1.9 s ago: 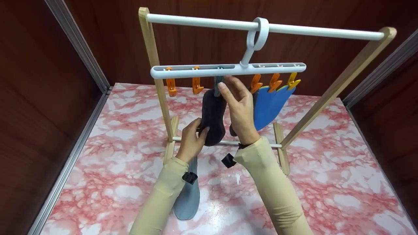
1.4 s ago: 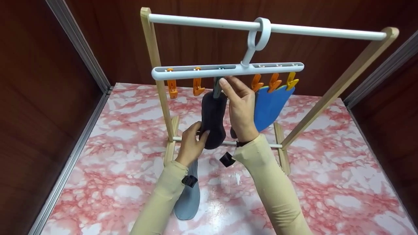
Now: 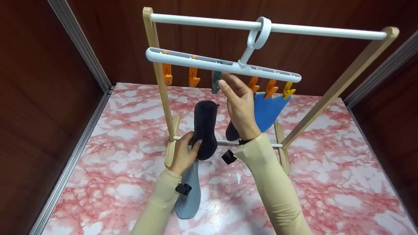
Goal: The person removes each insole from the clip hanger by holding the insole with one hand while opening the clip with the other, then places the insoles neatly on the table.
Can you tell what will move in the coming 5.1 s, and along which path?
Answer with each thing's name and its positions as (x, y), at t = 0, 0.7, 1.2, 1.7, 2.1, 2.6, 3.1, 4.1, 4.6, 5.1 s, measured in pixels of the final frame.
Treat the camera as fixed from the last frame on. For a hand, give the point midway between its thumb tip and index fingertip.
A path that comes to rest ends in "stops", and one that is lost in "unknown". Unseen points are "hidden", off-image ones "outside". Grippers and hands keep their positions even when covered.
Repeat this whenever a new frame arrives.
black insole: (206, 131) (204, 133) (205, 138) (209, 150) (216, 165) (218, 173) (219, 179) (219, 186) stops
left hand: (204, 137) (203, 141) (205, 145) (210, 151) (215, 160) (220, 168) (220, 172) (218, 177) (217, 172) (216, 170)
right hand: (224, 75) (224, 81) (218, 95) (223, 108) (223, 117) (226, 119) (229, 121) (231, 122) (233, 121) (234, 120)

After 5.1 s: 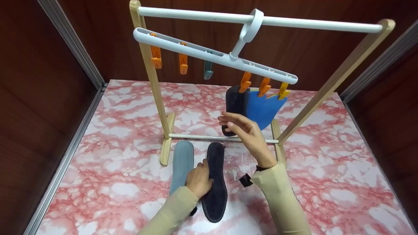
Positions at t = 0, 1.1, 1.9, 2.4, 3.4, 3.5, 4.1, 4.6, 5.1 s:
black insole: (235, 107) (235, 107) (235, 107) (234, 110) (235, 111) (235, 111) (235, 114) (235, 117) (236, 117)
left hand: (212, 167) (221, 150) (226, 127) (234, 120) (233, 124) (232, 124) (231, 128) (231, 130) (232, 132)
right hand: (229, 117) (236, 112) (243, 109) (250, 106) (263, 99) (265, 97) (256, 86) (254, 81) (252, 80)

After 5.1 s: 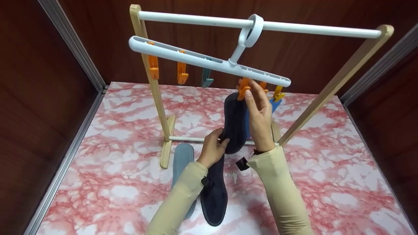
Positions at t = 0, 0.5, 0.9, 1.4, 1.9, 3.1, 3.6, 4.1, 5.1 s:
black insole: (235, 123) (234, 124) (234, 128) (229, 131) (219, 135) (216, 151) (218, 168) (217, 178) (215, 184)
left hand: (232, 135) (231, 137) (230, 140) (227, 145) (220, 149) (216, 163) (215, 172) (215, 180) (212, 182)
right hand: (252, 84) (251, 81) (251, 80) (251, 79) (251, 81) (248, 91) (248, 97) (251, 104) (253, 112)

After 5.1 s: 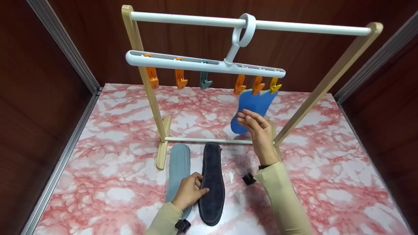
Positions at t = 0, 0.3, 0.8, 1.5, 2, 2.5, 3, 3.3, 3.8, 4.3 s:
left hand: (210, 182) (210, 181) (209, 180) (210, 180) (216, 181) (227, 148) (230, 128) (235, 121) (241, 118) (242, 118)
right hand: (248, 111) (249, 112) (250, 114) (252, 113) (254, 114) (257, 114) (259, 112) (262, 110) stops

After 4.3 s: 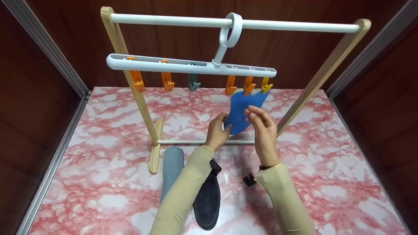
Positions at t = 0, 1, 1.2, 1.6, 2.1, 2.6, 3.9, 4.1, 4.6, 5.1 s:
blue insole: (238, 113) (236, 121) (235, 123) (234, 126) (235, 127) (235, 128) (233, 137) (233, 138) (231, 140) (227, 148)
left hand: (235, 119) (228, 127) (227, 129) (226, 131) (227, 133) (229, 136) (226, 147) (226, 148) (226, 150) (226, 157)
right hand: (254, 108) (258, 102) (255, 101) (253, 97) (252, 91) (251, 88) (254, 84) (254, 84) (255, 85) (251, 88)

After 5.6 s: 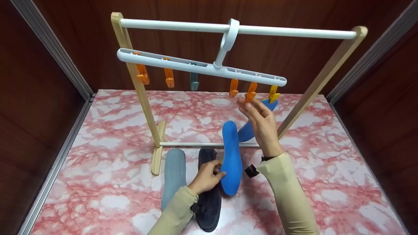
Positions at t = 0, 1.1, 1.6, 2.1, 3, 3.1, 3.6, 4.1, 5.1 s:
blue insole: (231, 158) (234, 173) (236, 181) (237, 183) (238, 184) stops
left hand: (230, 167) (234, 180) (235, 185) (236, 187) (235, 184) (235, 184) (236, 185) (237, 183) (239, 142)
right hand: (250, 98) (250, 108) (249, 111) (248, 113) (249, 113) (249, 113) (250, 113) (252, 113) (271, 108)

